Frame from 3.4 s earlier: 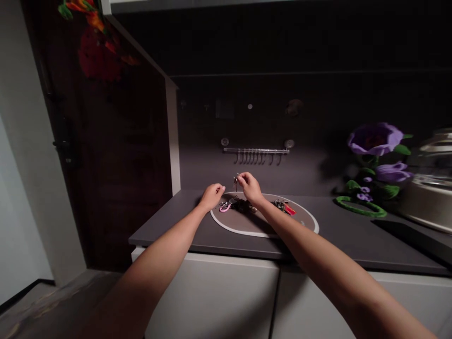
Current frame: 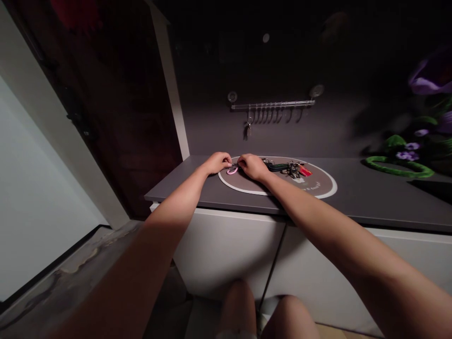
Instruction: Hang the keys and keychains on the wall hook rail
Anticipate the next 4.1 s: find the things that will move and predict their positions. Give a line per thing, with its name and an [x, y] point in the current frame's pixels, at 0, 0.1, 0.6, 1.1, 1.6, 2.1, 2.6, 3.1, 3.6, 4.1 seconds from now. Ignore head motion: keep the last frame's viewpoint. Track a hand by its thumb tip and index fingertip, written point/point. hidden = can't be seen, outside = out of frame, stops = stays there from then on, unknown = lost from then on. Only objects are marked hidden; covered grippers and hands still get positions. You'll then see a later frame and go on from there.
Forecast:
metal keys on a ring: [235, 166] [235, 166] [235, 166] [230, 159] [231, 157] [233, 157] [245, 144] [254, 121] stops
left hand: [230, 165]/[231, 165] [230, 165]/[231, 165] [228, 160]/[229, 161] [229, 151]/[229, 152] [233, 150]/[231, 151] [235, 151]/[232, 151] [235, 154]/[237, 159] stops
right hand: [241, 163]/[237, 164] [241, 163]/[237, 164] [240, 163]/[237, 163] [238, 160]/[236, 160] [236, 155]/[234, 154] [237, 153]/[237, 155] [249, 142]/[249, 145] [259, 115]/[261, 119] [259, 117]/[259, 118] [257, 121]/[258, 122]

